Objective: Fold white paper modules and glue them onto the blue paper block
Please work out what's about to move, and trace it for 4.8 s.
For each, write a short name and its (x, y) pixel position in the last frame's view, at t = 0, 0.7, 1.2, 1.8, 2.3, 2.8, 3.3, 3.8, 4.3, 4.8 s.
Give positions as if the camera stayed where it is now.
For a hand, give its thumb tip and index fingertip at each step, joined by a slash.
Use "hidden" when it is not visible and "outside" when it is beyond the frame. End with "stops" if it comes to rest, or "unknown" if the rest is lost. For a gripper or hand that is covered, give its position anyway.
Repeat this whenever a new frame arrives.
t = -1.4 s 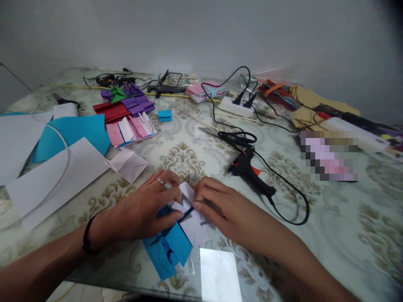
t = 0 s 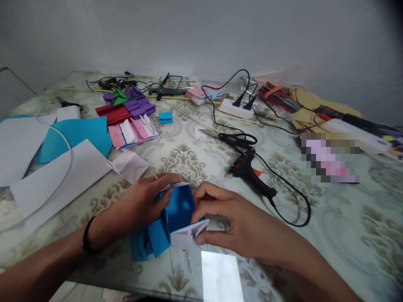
left hand: (172, 190)/(184, 181) (168, 193)/(185, 195) (164, 207)/(189, 192) (163, 206)/(191, 190) (159, 204)/(189, 190) (161, 200)/(189, 191) (163, 197)/(189, 187) (164, 195)/(186, 185) (164, 204)/(191, 187) (168, 203)/(190, 195)
right hand: (194, 240)/(193, 230) (179, 240)/(175, 225) (177, 231)/(182, 231) (184, 226)/(190, 220) (182, 227)/(188, 221) (178, 229)/(187, 221) (179, 229)/(185, 221) (181, 227)/(185, 224) (184, 222)/(186, 220) (186, 220)/(189, 216)

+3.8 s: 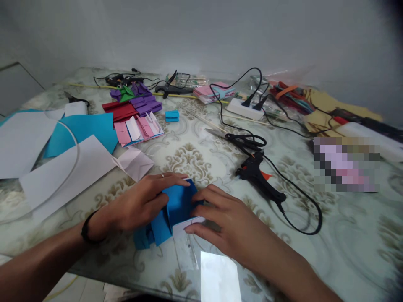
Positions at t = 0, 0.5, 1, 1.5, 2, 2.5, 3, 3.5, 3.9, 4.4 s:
blue and white folded paper block: (170, 215) (170, 215) (170, 215) (169, 215) (169, 213) (168, 214) (168, 213) (166, 215) (165, 211) (164, 200)
left hand: (169, 194)/(192, 185) (169, 204)/(197, 188) (172, 203)/(195, 195) (173, 203)/(191, 189) (180, 210)/(188, 197) (177, 208)/(185, 204) (177, 204)/(188, 194) (182, 205)/(189, 201) (186, 220)/(190, 213) (182, 213)/(187, 220)
right hand: (185, 228)/(189, 225) (188, 223)/(191, 221) (190, 221)/(193, 217) (191, 217)/(190, 208) (193, 215)/(194, 205) (193, 213)/(194, 210) (193, 212)/(196, 207) (192, 213)/(195, 210) (193, 214)/(196, 214) (193, 214)/(196, 219)

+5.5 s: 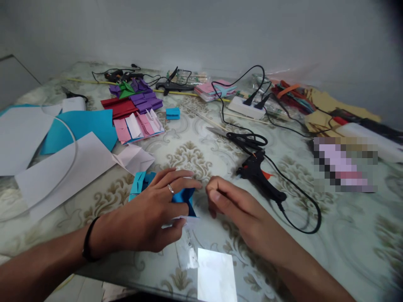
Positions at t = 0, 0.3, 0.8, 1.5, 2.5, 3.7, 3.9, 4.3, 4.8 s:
left hand: (181, 215)/(184, 221) (183, 214)/(185, 221) (183, 215)/(191, 219) (187, 214)/(190, 219) (171, 190)/(184, 173) (165, 189)/(184, 170) (166, 188)/(185, 175) (168, 188)/(185, 176) (175, 186)/(179, 174)
right hand: (208, 189)/(217, 208) (202, 197)/(209, 212) (196, 212)/(197, 222) (191, 211)/(199, 210) (194, 217)/(192, 224) unknown

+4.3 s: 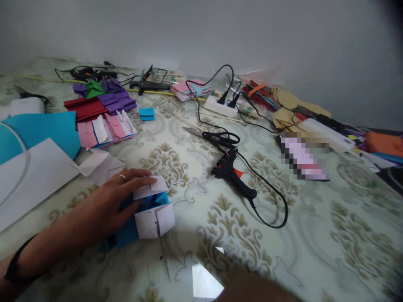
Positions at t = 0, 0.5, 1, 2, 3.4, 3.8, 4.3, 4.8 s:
blue and white folded paper block: (137, 212) (135, 214) (133, 210) (150, 214) (149, 223) (150, 221) (152, 225) (150, 225)
left hand: (138, 198)/(155, 182) (142, 195)/(148, 181) (134, 175)/(134, 164) (147, 198)/(147, 172) (150, 210)/(147, 180) (151, 213)/(148, 186) stops

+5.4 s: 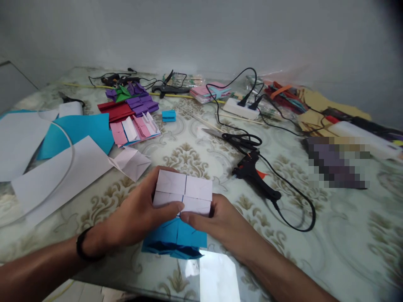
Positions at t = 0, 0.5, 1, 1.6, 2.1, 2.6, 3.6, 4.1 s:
blue and white folded paper block: (179, 214) (181, 216) (180, 212) (178, 209) (182, 210) (180, 210) (183, 212) (181, 224)
left hand: (183, 203)/(178, 179) (184, 202)/(178, 179) (183, 200)/(177, 178) (181, 195)/(174, 175) (184, 197)/(176, 175) (180, 193)/(173, 173) (179, 191)/(175, 187) (185, 200)/(186, 202)
right hand: (178, 217)/(172, 201) (184, 210)/(174, 206) (181, 210)/(173, 202) (194, 186)/(195, 209) (184, 202)/(178, 196) (188, 202)/(183, 193) (195, 193)/(183, 192) (190, 195)/(184, 201)

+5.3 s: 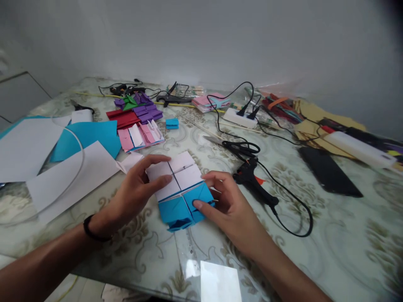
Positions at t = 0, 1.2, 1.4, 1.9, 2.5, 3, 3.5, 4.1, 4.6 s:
blue and white folded paper block: (180, 191) (184, 199) (184, 198) (185, 196) (185, 196) (185, 194) (185, 195) (185, 192) (185, 191)
left hand: (173, 176)/(167, 158) (183, 234)/(192, 195) (181, 225)/(195, 195) (185, 227)/(193, 209) (174, 199)/(180, 205) (167, 193)/(175, 206) (170, 207)/(183, 201) (178, 208)/(183, 205) (180, 218)/(193, 206)
right hand: (194, 199)/(199, 179) (190, 210)/(191, 196) (191, 206)/(193, 198) (203, 193)/(198, 193) (198, 204)/(199, 214) (203, 209)/(196, 199) (204, 216)/(197, 193) (199, 209)/(191, 201) (190, 218)/(191, 209)

